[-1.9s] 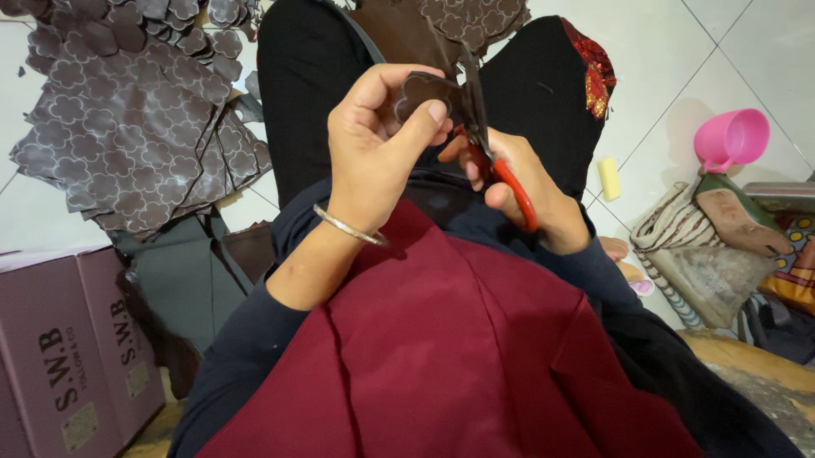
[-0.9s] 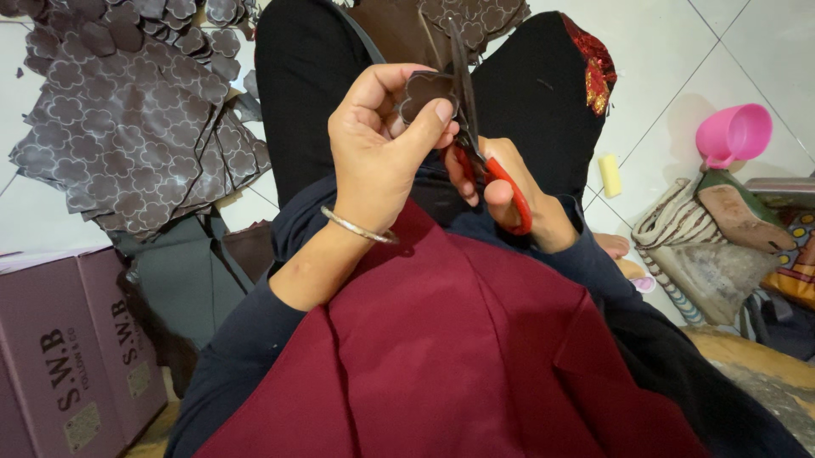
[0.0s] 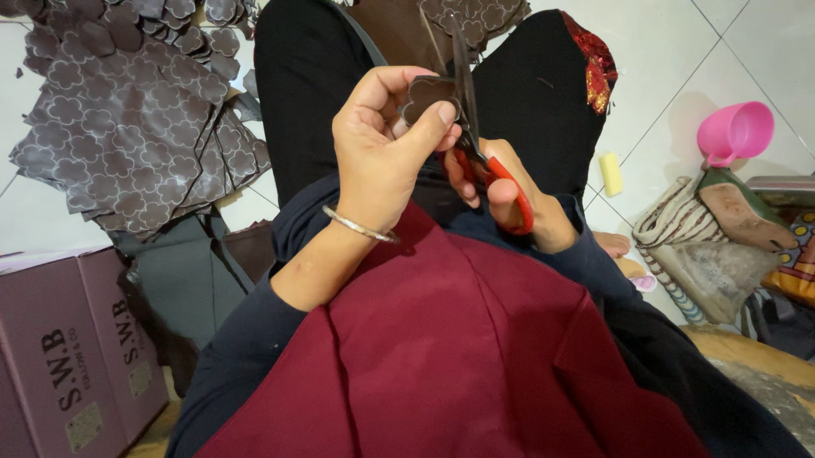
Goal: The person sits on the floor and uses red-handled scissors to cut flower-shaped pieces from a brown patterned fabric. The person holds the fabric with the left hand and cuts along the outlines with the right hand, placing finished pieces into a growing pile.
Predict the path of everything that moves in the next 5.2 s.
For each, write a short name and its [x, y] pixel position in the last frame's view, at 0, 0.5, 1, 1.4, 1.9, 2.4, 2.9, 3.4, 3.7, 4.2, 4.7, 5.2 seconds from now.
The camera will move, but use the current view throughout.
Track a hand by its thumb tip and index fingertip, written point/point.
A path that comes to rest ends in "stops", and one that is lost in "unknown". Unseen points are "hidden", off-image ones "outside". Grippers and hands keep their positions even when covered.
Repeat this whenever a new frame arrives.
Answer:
red-handled scissors: [470, 140] [472, 142] [473, 139] [467, 134] [500, 93] [514, 79] [493, 79] [504, 164] [544, 93] [582, 91] [511, 133] [538, 116]
brown flower-shaped fabric piece: [430, 102] [434, 103] [437, 102] [431, 102] [361, 62] hidden hidden hidden hidden hidden hidden hidden
brown flower-patterned fabric sheet: [396, 29] [396, 29] [396, 29] [396, 29] [396, 29] [396, 29] [420, 41] hidden hidden hidden [441, 160] hidden
left hand: [445, 105]/[433, 80] [449, 108]/[436, 82] [451, 108]/[438, 81] [444, 107]/[431, 81] [367, 72]/[360, 46] outside [378, 53]/[392, 53] outside [325, 5]/outside [300, 49]/[300, 15] [411, 105]/[425, 75] [343, 31]/[351, 17]
right hand: [512, 186]/[455, 175] [514, 187]/[460, 179] [521, 182]/[449, 171] [518, 179]/[447, 171] [555, 109]/[461, 145] [558, 77]/[481, 114] [503, 80]/[466, 118] [495, 99]/[471, 104] [521, 122]/[487, 90] [506, 106]/[527, 99] [472, 129]/[484, 120] [507, 154]/[488, 143]

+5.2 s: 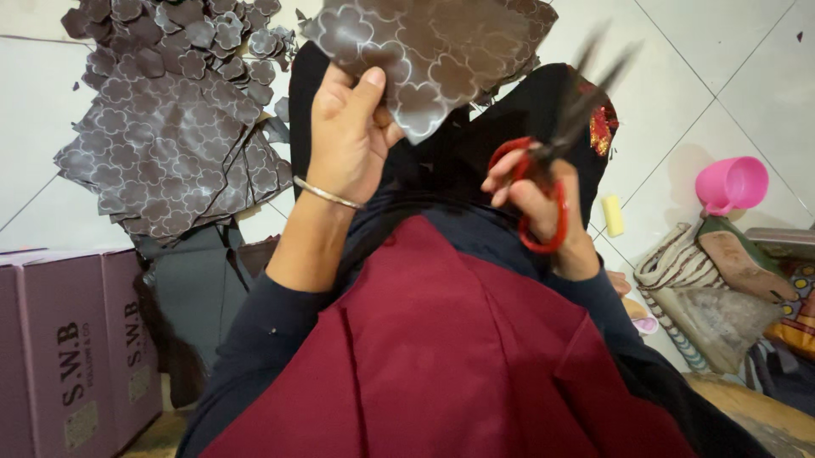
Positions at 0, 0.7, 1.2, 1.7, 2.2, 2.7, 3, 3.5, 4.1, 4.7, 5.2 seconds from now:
red-handled scissors: [545, 153] [497, 217] [492, 227] [493, 215] [496, 205] [498, 205] [500, 205] [499, 207] [507, 210] [517, 210] [518, 212]
brown flower-patterned fabric sheet: [420, 53] [362, 85] hidden hidden [436, 91] [432, 89] [439, 87] [434, 90] [450, 97] [455, 106] [449, 100]
left hand: [376, 68]/[384, 57] [376, 118]/[369, 111] [434, 130]/[399, 72] [449, 145]/[411, 85] [473, 164]/[451, 115] [471, 165]/[448, 117] [470, 166]/[448, 117] [473, 170]/[448, 117] [469, 177]/[451, 106] [462, 194]/[467, 102] [457, 167]/[448, 82]
right hand: [515, 185]/[497, 175] [497, 252]/[479, 229] [488, 264]/[472, 234] [494, 252]/[469, 221] [510, 246]/[468, 221] [527, 245]/[487, 235] [526, 246]/[490, 236] [521, 245]/[494, 238] [527, 248]/[510, 237] [546, 250]/[492, 199] [538, 246]/[509, 228]

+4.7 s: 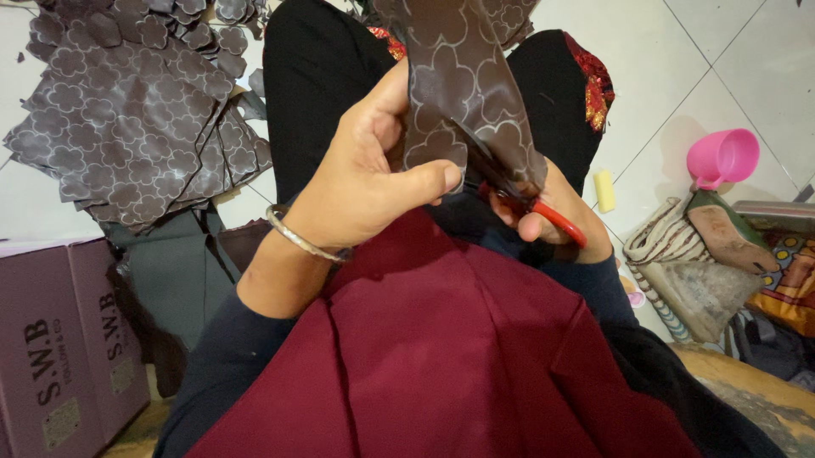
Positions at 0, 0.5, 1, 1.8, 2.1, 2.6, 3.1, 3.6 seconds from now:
red-handled scissors: [512, 191] [513, 192] [555, 205] [518, 201] [511, 209] [506, 206] stops
brown flower-patterned fabric sheet: [461, 83] [455, 77] [392, 65] [438, 82] [449, 84] [449, 80] [457, 75] [449, 71]
left hand: [455, 177]/[460, 74] [450, 147]/[439, 50] [387, 103]/[374, 15] [421, 134]/[430, 54] [423, 149]/[438, 60] [439, 151]/[440, 48] [440, 141]/[451, 74] [442, 121]/[454, 85]
right hand: [543, 233]/[485, 178] [534, 230]/[503, 209] [574, 224]/[514, 206] [554, 245]/[513, 230] [558, 243]/[502, 242] [543, 236]/[501, 241] [541, 236]/[494, 239] [559, 232]/[492, 247]

